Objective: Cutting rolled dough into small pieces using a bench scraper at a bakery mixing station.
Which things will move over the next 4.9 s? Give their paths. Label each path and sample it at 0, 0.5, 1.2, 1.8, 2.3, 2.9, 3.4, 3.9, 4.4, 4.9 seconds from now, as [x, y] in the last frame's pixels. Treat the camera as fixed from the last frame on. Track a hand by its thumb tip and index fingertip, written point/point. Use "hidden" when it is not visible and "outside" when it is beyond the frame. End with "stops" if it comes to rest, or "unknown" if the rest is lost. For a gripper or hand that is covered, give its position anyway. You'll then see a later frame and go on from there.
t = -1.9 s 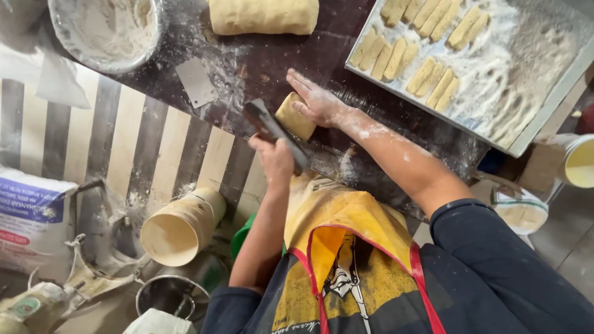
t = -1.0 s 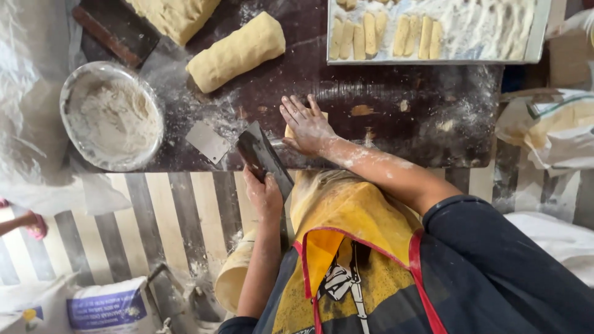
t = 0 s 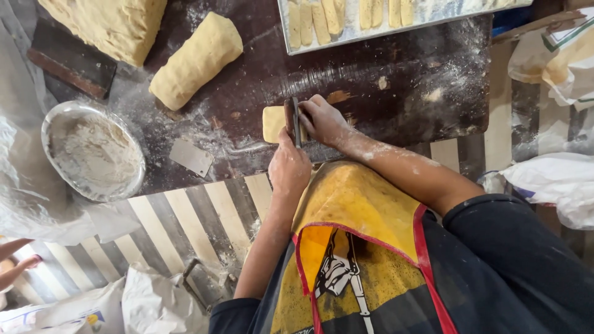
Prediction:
wooden-handled bench scraper: [293, 122] [289, 112] [287, 103] [272, 129] [277, 137] [267, 131] [239, 146] [284, 117] [282, 87] [271, 115]
small flattened dough block: [281, 124] [275, 128] [268, 130] [255, 147] [255, 147] [255, 147] [248, 144] [267, 129] [263, 124] [270, 118]
bunch of dough strips: hidden [307, 125] [306, 126] [305, 126] outside hidden hidden hidden hidden hidden
left hand: [297, 147]/[282, 126] [293, 140]/[277, 117] [293, 128]/[282, 114] [277, 148]/[260, 133] [282, 155]/[263, 138] [272, 149]/[253, 132] [246, 158]/[222, 145] [288, 144]/[270, 127] [290, 110]/[277, 96] [280, 140]/[262, 121]
right hand: [300, 116]/[300, 105] [305, 105]/[306, 105] [297, 110]/[299, 100] [304, 118]/[301, 110] outside [300, 104]/[297, 90] [265, 116]/[260, 107] [294, 112]/[292, 99] [294, 111]/[296, 104] [296, 108]/[298, 101]

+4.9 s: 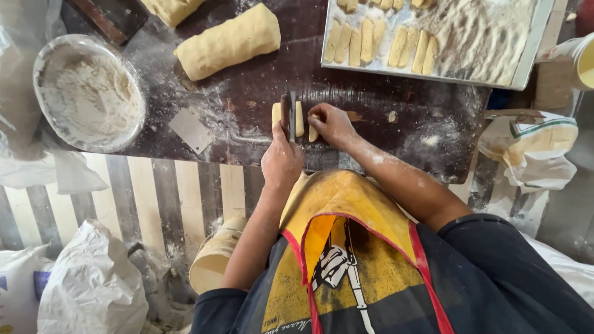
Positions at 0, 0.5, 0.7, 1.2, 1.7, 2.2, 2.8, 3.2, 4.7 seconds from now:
wooden-handled bench scraper: [289, 117] [288, 113] [284, 81] [275, 122] [293, 142] [283, 146] [248, 128] [254, 118] [260, 117]
small flattened dough block: [286, 120] [277, 120] [266, 112] [288, 121] [288, 121] [288, 121] [266, 121] [277, 114] [277, 114]
bunch of dough strips: [313, 131] [312, 128] [312, 127] [312, 124] [399, 100] [442, 27] stops
left hand: [290, 143]/[277, 121] [290, 136]/[276, 122] [291, 106]/[274, 86] [277, 141]/[261, 122] [292, 159]/[277, 140] [284, 165]/[270, 146] [248, 139]/[232, 120] [252, 139]/[238, 114] [264, 134]/[244, 112]
right hand: [309, 118]/[312, 113] [296, 113]/[297, 104] [295, 115]/[300, 109] [309, 115]/[307, 106] [386, 97]/[387, 85] [344, 98]/[342, 90] [252, 110]/[252, 95] [302, 116]/[302, 106] [287, 117]/[288, 108]

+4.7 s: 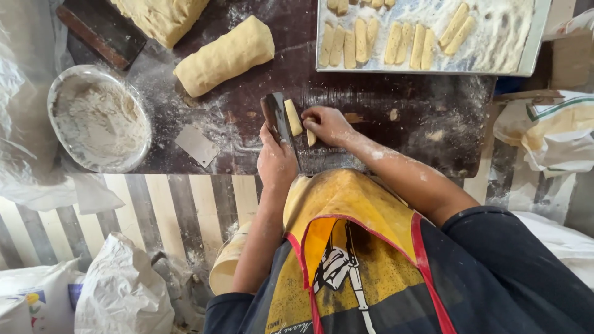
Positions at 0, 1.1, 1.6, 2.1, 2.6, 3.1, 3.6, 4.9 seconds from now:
wooden-handled bench scraper: [278, 125] [298, 115] [297, 98] [279, 136] [281, 140] [280, 120] [302, 111] [287, 104]
small flattened dough block: [292, 118] [291, 119] [289, 114] [289, 114] [289, 114] [299, 126] [316, 118] [289, 98]
bunch of dough strips: [311, 135] [315, 131] [312, 124] [336, 106] outside hidden hidden hidden
left hand: [283, 142]/[263, 121] [300, 141]/[282, 118] [299, 125]/[285, 105] [279, 154]/[265, 134] [279, 157]/[265, 138] [284, 142]/[269, 120] [300, 137]/[288, 112] [292, 130]/[273, 107]
right hand: [304, 124]/[304, 115] [305, 111]/[305, 103] [307, 118]/[313, 109] [335, 108]/[333, 96] [377, 25]/[369, 17] [288, 108]/[288, 103] [311, 112]/[313, 101] [309, 100]/[309, 92]

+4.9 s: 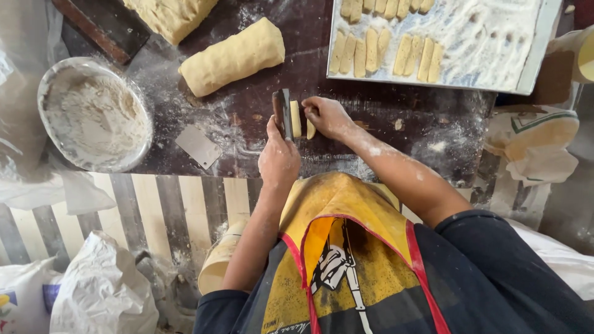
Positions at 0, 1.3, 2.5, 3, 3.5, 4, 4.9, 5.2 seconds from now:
wooden-handled bench scraper: [283, 115] [267, 145] [263, 157] [280, 149] [306, 124] [307, 108] [287, 128] [294, 103]
small flattened dough block: [294, 120] [294, 120] [283, 95] [305, 132] [311, 132] [307, 123] [300, 107] [302, 109]
bunch of dough strips: [311, 127] [304, 127] [475, 1] stops
dough strip: hidden hidden hidden hidden hidden hidden [318, 138] [314, 117]
left hand: [287, 140]/[268, 117] [266, 162]/[250, 144] [264, 173]/[246, 158] [280, 167]/[265, 146] [308, 149]/[291, 125] [308, 129]/[294, 108] [288, 148]/[272, 127] [299, 130]/[280, 106]
right hand: [305, 111]/[305, 102] [301, 116]/[300, 107] [272, 78]/[269, 68] [312, 123]/[311, 109] [311, 121]/[311, 110] [310, 126]/[310, 111] [314, 127]/[314, 118] [308, 99]/[307, 89]

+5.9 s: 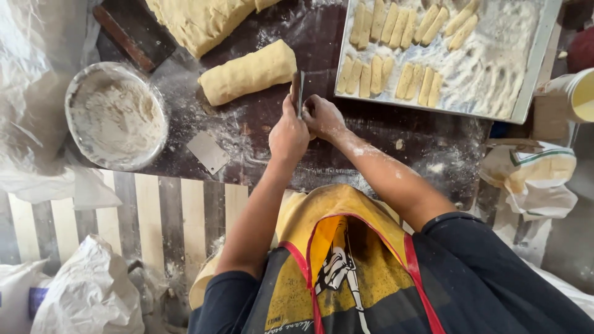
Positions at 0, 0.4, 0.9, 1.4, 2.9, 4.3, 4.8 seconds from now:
wooden-handled bench scraper: [298, 94] [258, 150] [266, 154] [268, 148] [277, 149] [288, 116] [294, 123]
small flattened dough block: [294, 109] [290, 102] [290, 102] [290, 102] [290, 102] [301, 106] [314, 123]
dough strip: [306, 125] [304, 123] [327, 120] [411, 99] [458, 63] stops
dough strip: hidden hidden [318, 115] [341, 109] [342, 125] [474, 72] [474, 72]
left hand: [301, 115]/[285, 94] [260, 165]/[242, 149] [264, 169]/[250, 149] [266, 165]/[252, 146] [275, 162]/[263, 141] [288, 139]/[276, 116] [291, 145]/[280, 123]
right hand: [303, 111]/[307, 104] [303, 113]/[303, 109] [333, 119]/[330, 109] [416, 98]/[413, 92] [342, 125]/[342, 110] [294, 109]/[297, 95] [306, 124]/[310, 107]

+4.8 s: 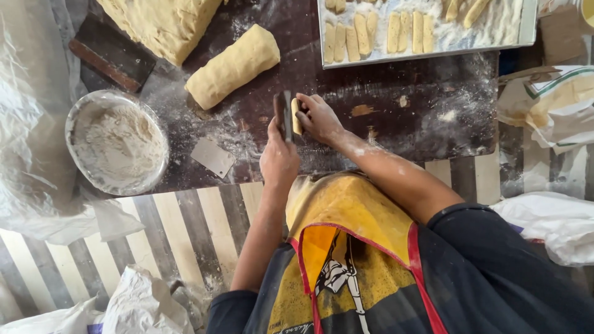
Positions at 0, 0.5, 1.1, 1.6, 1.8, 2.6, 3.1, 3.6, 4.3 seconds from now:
wooden-handled bench scraper: [284, 116] [288, 74] [259, 135] [263, 145] [262, 142] [272, 151] [264, 165] [203, 191] [118, 128]
small flattened dough block: [296, 116] [287, 114] [272, 112] [272, 112] [272, 112] [272, 112] [272, 112] [257, 169] hidden
dough strip: hidden hidden [284, 120] [292, 112] [299, 109] [330, 75] [363, 40] stops
left hand: [285, 139]/[270, 119] [295, 97]/[278, 81] [264, 154]/[245, 133] [266, 162]/[248, 144] [265, 161]/[246, 143] [271, 161]/[253, 145] [266, 176]/[246, 164] [210, 201]/[191, 193] [124, 135]/[91, 126]
right hand: [299, 113]/[299, 94] [296, 113]/[296, 95] [297, 138]/[297, 102] [304, 107]/[306, 91] [289, 101]/[294, 98] [362, 46]/[361, 51] [296, 98]/[291, 83] [297, 129]/[292, 125] [232, 80]/[226, 72]

